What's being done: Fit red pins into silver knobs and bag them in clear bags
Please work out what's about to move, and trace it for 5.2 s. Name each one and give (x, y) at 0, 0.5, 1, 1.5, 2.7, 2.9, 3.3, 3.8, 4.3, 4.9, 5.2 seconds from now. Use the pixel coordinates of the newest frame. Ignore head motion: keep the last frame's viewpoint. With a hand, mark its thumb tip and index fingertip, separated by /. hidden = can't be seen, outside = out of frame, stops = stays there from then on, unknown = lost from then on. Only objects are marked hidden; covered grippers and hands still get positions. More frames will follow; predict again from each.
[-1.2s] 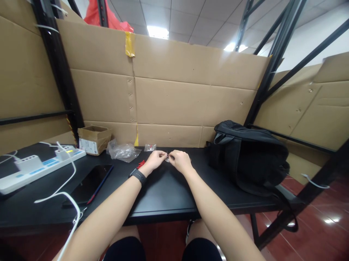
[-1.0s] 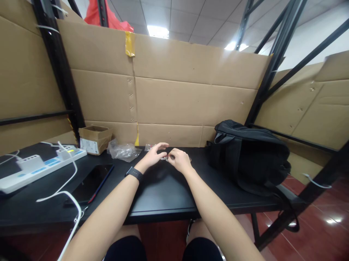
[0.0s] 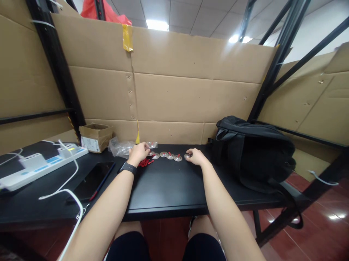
silver knob: (189, 154) (185, 147) (169, 148) (169, 148) (169, 153) (169, 153) (171, 152) (170, 149) stops
left hand: (150, 151)/(149, 151) (156, 155)/(155, 157) (170, 149)/(170, 149) (170, 149)/(170, 150) (168, 152)/(169, 154) (167, 151)/(170, 153) (168, 151)/(170, 152) (168, 148)/(170, 149) (168, 146)/(169, 146) (171, 149)/(169, 148) (171, 149)/(170, 149)
right hand: (187, 160)/(186, 153) (185, 152)/(185, 145) (169, 155)/(171, 144) (169, 155)/(172, 144) (169, 153)/(168, 155) (168, 153)/(168, 155) (169, 152)/(169, 154) (169, 151)/(170, 148) stops

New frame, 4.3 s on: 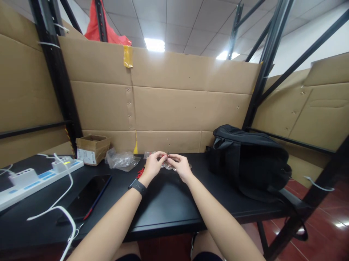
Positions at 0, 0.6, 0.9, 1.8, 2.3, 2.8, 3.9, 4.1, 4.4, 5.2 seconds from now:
silver knob: (168, 157) (168, 158) (167, 158) (168, 163) (168, 163) (158, 161) stops
silver knob: hidden hidden hidden hidden hidden (187, 165) (174, 156) (170, 157) (169, 158) (169, 160)
red pin: (167, 157) (167, 157) (167, 157) (168, 161) (167, 161) (158, 158) stops
red pin: hidden hidden hidden hidden hidden hidden (157, 155) (167, 159) stops
left hand: (167, 156)/(167, 156) (170, 158)/(167, 158) (170, 158)/(169, 159) (166, 158)/(168, 158) (165, 161)/(165, 162) (147, 157)/(148, 156) (158, 155)/(158, 154) (167, 158)/(167, 157) (171, 161)/(168, 159) (167, 160)/(170, 160)
right hand: (168, 159)/(167, 156) (169, 161)/(168, 154) (169, 161)/(168, 156) (170, 163)/(169, 165) (171, 160)/(171, 160) (186, 169)/(185, 164) (173, 162)/(174, 154) (170, 164)/(171, 155) (169, 165)/(171, 155) (168, 164)/(170, 158)

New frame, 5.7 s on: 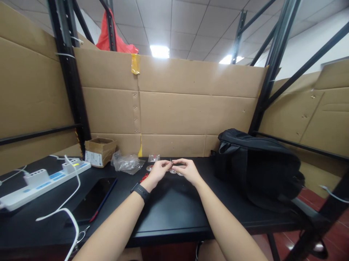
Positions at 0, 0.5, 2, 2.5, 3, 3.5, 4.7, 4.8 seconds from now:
silver knob: (172, 164) (172, 168) (158, 160) hidden hidden hidden (142, 173) (142, 173)
silver knob: hidden hidden hidden (191, 170) (192, 170) (192, 169) (172, 163) (172, 163)
red pin: (171, 163) (172, 166) (160, 158) hidden hidden hidden hidden hidden
left hand: (174, 163)/(174, 167) (172, 166)/(173, 169) (159, 159)/(160, 160) (155, 169)/(152, 171) (157, 177)/(156, 179) (166, 166)/(166, 165) (171, 164)/(174, 164) (170, 164)/(173, 164)
right hand: (174, 168)/(173, 163) (174, 168)/(171, 167) (186, 164)/(184, 163) (190, 174)/(187, 169) (191, 176)/(189, 168) (191, 174)/(190, 166) (172, 170)/(174, 160) (172, 171)/(174, 161)

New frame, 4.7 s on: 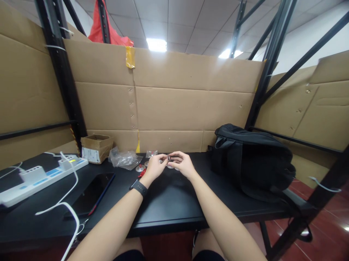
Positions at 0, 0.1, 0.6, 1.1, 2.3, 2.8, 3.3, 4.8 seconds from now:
right hand: (169, 165)/(171, 156) (169, 165)/(171, 156) (170, 160)/(169, 160) (171, 162)/(170, 162) (171, 164)/(171, 167) stops

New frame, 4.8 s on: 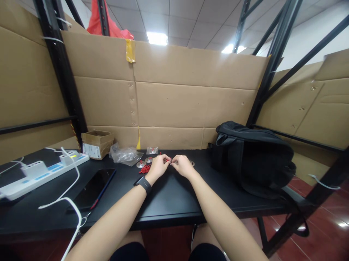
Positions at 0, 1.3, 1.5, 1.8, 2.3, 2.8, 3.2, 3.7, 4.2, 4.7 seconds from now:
silver knob: (172, 161) (170, 155) (170, 155) (169, 155) (170, 157) (172, 159) (178, 154) (180, 158) (180, 158) hidden
silver knob: hidden hidden hidden hidden hidden hidden hidden hidden (190, 163) (176, 153)
red pin: (170, 160) (168, 155) (168, 155) (168, 154) (170, 156) (171, 158) (180, 154) (181, 155) (181, 155) hidden
left hand: (169, 162)/(171, 161) (170, 155)/(170, 155) (171, 155)/(171, 156) (171, 155)/(171, 156) (171, 156)/(170, 157) (169, 159)/(171, 158) (165, 155)/(167, 153) (148, 164)/(149, 164) (151, 161)/(150, 165) (166, 153)/(165, 154)
right hand: (172, 164)/(170, 164) (169, 159)/(170, 154) (170, 159)/(169, 153) (170, 159)/(169, 154) (171, 156)/(171, 157) (173, 160)/(172, 162) (183, 153)/(181, 154) (186, 155)/(185, 156) (189, 166)/(187, 160) (175, 158)/(175, 151)

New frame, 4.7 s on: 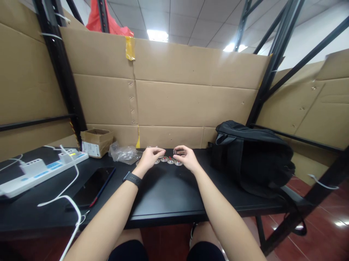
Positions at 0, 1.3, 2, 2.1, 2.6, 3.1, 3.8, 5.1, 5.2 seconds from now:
silver knob: (176, 152) (169, 153) (169, 153) (169, 153) (169, 154) (168, 154) (169, 158) (173, 160) (173, 161)
red pin: (164, 151) (166, 153) (167, 152) (167, 153) (167, 154) (167, 153) (168, 156) (175, 157) (175, 157)
left hand: (165, 152)/(165, 152) (170, 155)/(168, 154) (171, 155)/(170, 154) (171, 155)/(170, 154) (169, 156)/(168, 155) (168, 156)/(167, 151) (169, 157)/(170, 153) (146, 165)/(149, 164) (148, 165)/(149, 165)
right hand: (174, 157)/(175, 150) (168, 160)/(171, 153) (168, 160)/(171, 153) (168, 160)/(171, 153) (167, 160)/(169, 154) (168, 160)/(169, 154) (170, 156)/(168, 157) (177, 155)/(176, 156) (180, 154)/(178, 154)

